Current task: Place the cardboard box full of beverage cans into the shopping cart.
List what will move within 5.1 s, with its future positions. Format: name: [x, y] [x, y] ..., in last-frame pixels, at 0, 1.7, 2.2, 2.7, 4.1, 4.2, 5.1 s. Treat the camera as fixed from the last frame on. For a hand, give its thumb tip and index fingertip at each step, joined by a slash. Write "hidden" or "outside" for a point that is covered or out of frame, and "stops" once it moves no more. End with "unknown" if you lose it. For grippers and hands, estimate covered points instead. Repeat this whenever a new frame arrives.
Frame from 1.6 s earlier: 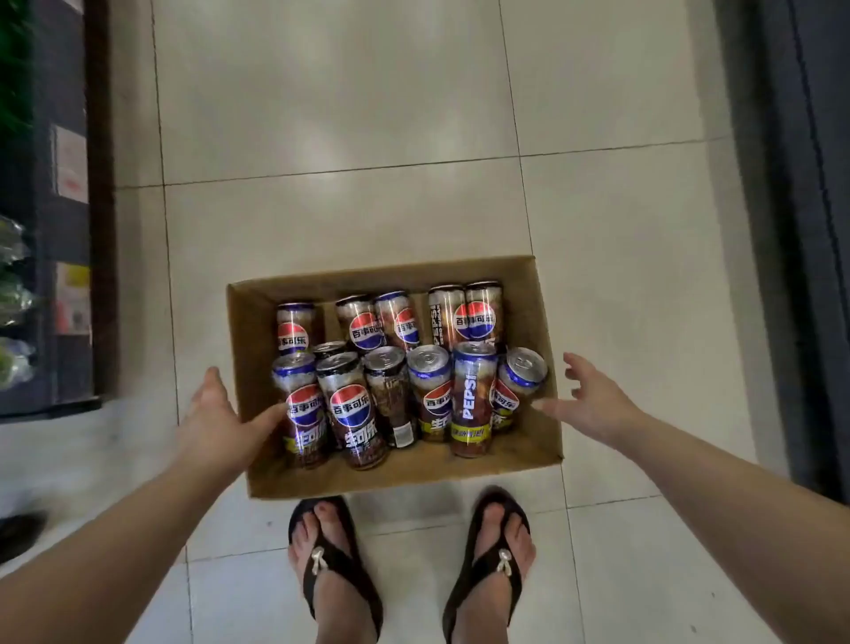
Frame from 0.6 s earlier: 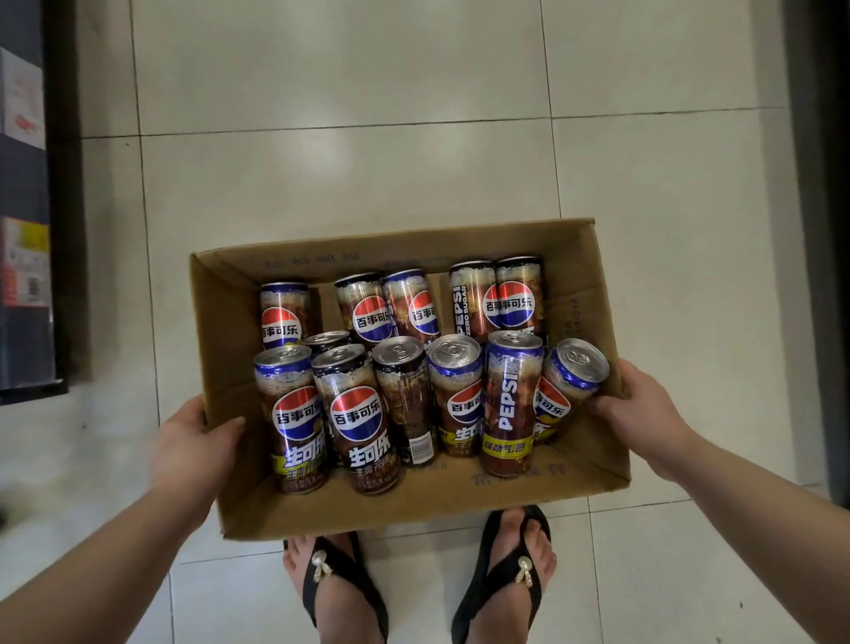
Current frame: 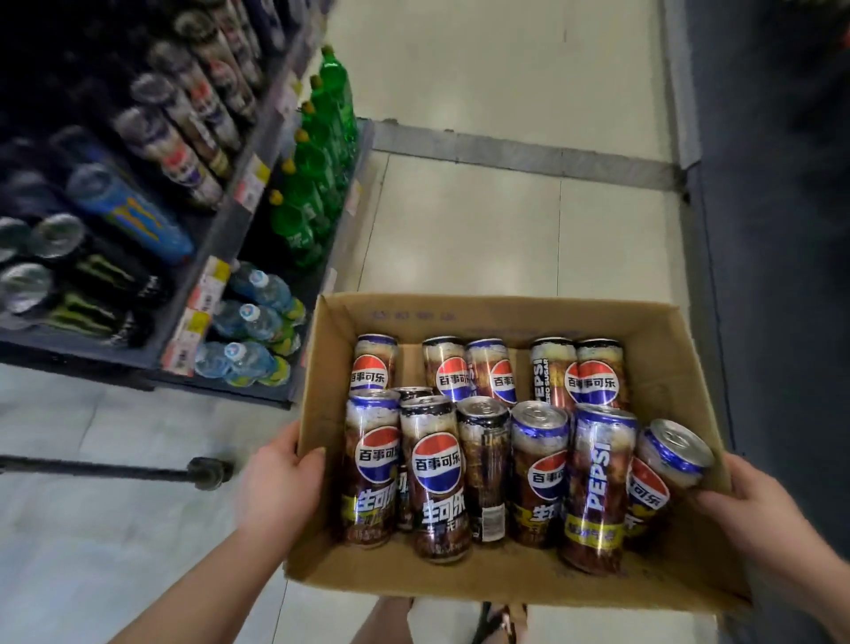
open cardboard box: [511, 451] hidden hidden hidden outside outside outside
black-rimmed Pepsi can: [436, 478] hidden hidden hidden outside outside outside
blue-rimmed Pepsi can: [599, 489] hidden hidden hidden outside outside outside
blue-rimmed Pepsi can: [372, 467] hidden hidden hidden outside outside outside
black-rimmed Pepsi can: [485, 470] hidden hidden hidden outside outside outside
blue-rimmed Pepsi can: [538, 473] hidden hidden hidden outside outside outside
blue-rimmed Pepsi can: [657, 475] hidden hidden hidden outside outside outside

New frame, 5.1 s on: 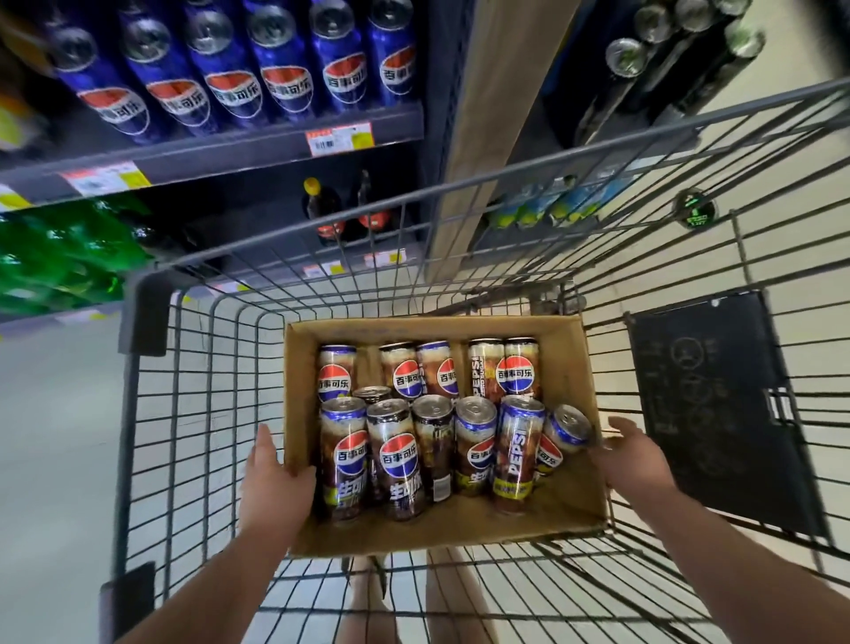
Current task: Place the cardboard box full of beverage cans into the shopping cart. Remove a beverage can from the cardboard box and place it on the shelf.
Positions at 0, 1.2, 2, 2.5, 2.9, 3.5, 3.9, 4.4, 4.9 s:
black-rimmed Pepsi can: [397, 458] [396, 453] [112, 586] hidden hidden hidden hidden hidden hidden
blue-rimmed Pepsi can: [517, 449] [514, 450] [492, 475] hidden hidden hidden hidden hidden hidden
left hand: [308, 470]/[270, 426] [428, 465]/[384, 450] [179, 597]/[129, 532] unknown
right hand: [593, 446]/[602, 421] [478, 452]/[522, 456] [431, 489]/[479, 447] unknown

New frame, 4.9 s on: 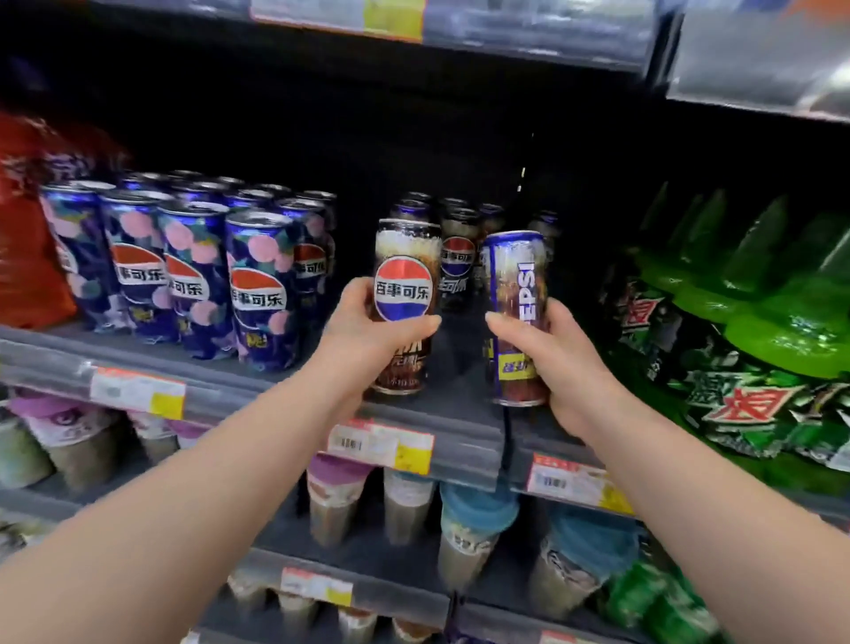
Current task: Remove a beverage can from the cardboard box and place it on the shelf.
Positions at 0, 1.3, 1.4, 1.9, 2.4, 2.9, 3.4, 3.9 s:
black-rimmed Pepsi can: [404, 305] [396, 289] [396, 289] [400, 288] [407, 285] [410, 285] [411, 285] [418, 280]
blue-rimmed Pepsi can: [517, 319] [501, 299] [502, 300] [499, 301] [495, 284] [497, 270] [497, 267] [495, 261]
left hand: [440, 318]/[403, 286] [425, 320]/[400, 275] [424, 320]/[401, 277] [426, 319]/[401, 273] [432, 311]/[409, 265] [431, 314]/[410, 267] [428, 327]/[407, 272] [435, 336]/[421, 282]
right hand: [484, 314]/[503, 299] [464, 323]/[515, 286] [473, 333]/[512, 286] [473, 345]/[511, 285] [473, 317]/[505, 274] [472, 295]/[506, 261] [475, 293]/[505, 262] [414, 287]/[438, 259]

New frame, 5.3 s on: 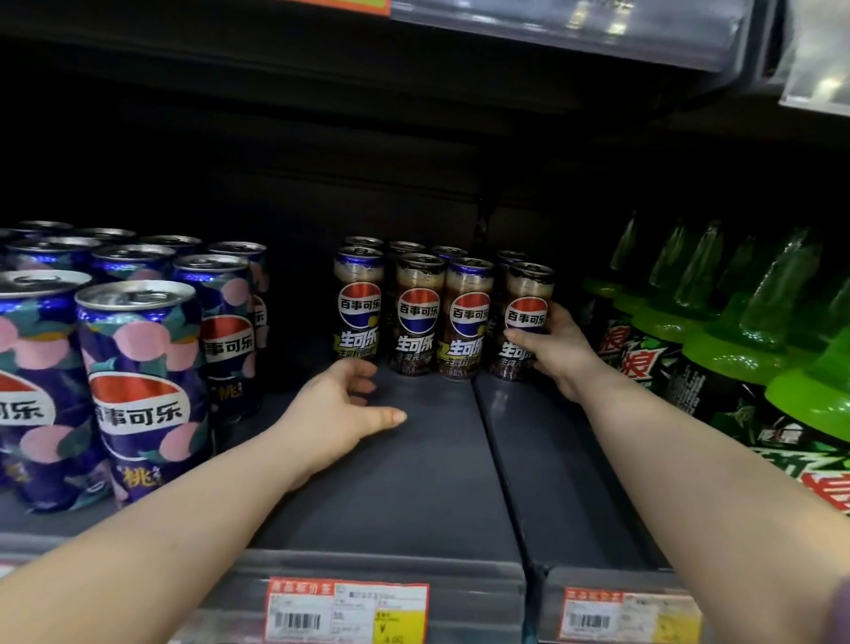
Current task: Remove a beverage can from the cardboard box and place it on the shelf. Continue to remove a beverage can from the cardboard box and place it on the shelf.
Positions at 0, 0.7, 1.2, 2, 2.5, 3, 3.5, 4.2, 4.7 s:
left hand: [402, 412]/[378, 363] [401, 416]/[373, 373] outside unknown
right hand: [504, 332]/[529, 300] [511, 344]/[544, 308] outside unknown

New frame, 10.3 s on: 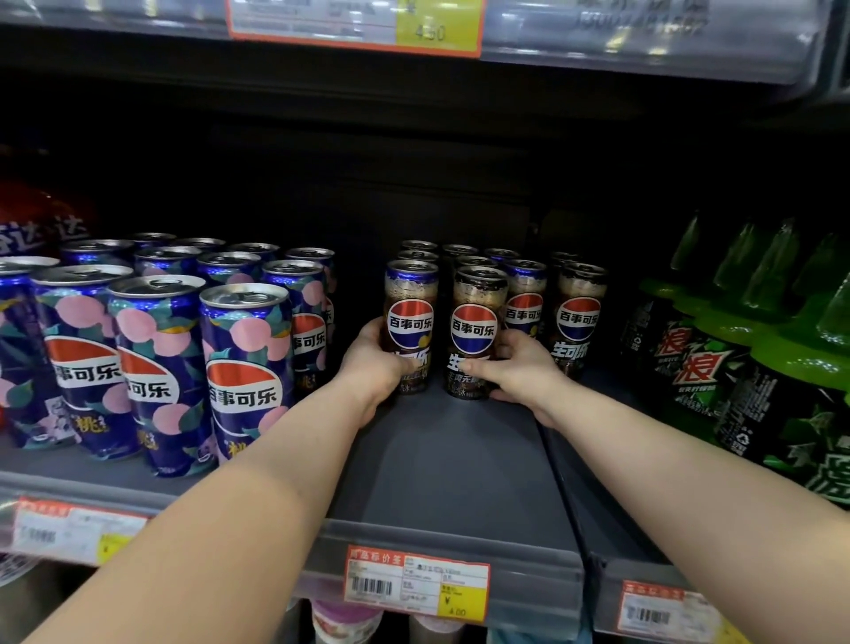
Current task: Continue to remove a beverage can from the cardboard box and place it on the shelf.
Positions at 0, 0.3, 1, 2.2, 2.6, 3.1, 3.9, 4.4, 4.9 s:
left hand: [423, 362]/[393, 315] [423, 362]/[380, 313] [557, 452]/[533, 401] unknown
right hand: [460, 362]/[481, 334] [457, 365]/[479, 335] [621, 483]/[632, 416] unknown

